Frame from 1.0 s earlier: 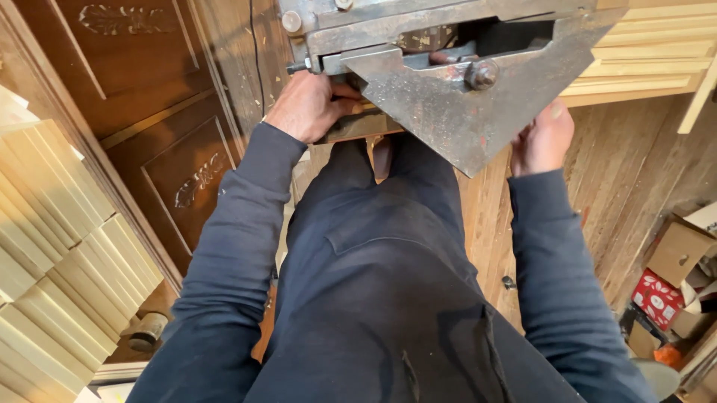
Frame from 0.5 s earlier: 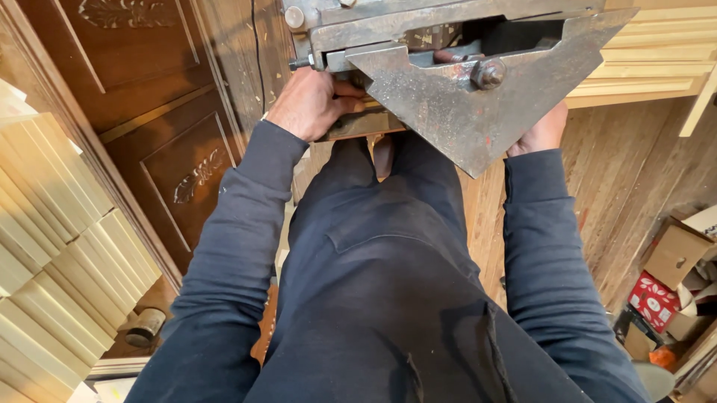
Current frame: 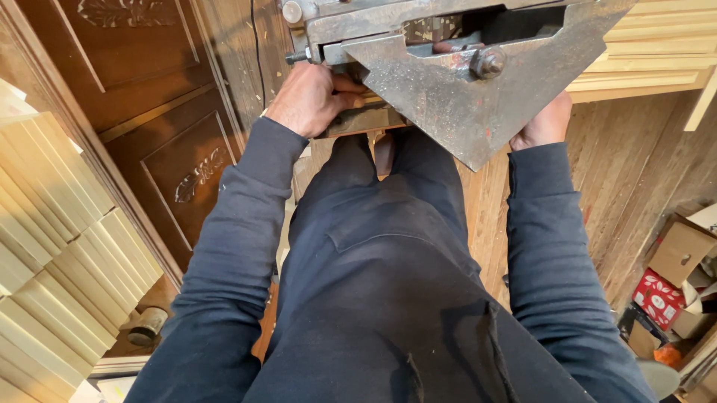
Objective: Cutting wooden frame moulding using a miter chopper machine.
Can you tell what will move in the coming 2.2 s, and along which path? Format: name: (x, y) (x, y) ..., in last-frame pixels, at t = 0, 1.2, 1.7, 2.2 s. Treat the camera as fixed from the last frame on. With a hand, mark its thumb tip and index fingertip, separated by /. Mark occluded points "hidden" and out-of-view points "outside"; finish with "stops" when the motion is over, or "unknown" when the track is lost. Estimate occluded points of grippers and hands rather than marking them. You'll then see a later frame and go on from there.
left hand: (354, 101)/(358, 87) (352, 102)/(351, 88) (341, 100)/(346, 77) (337, 97)/(342, 73)
right hand: (537, 71)/(531, 61) (581, 80)/(558, 89) (573, 72)/(587, 42) (508, 79)/(513, 58)

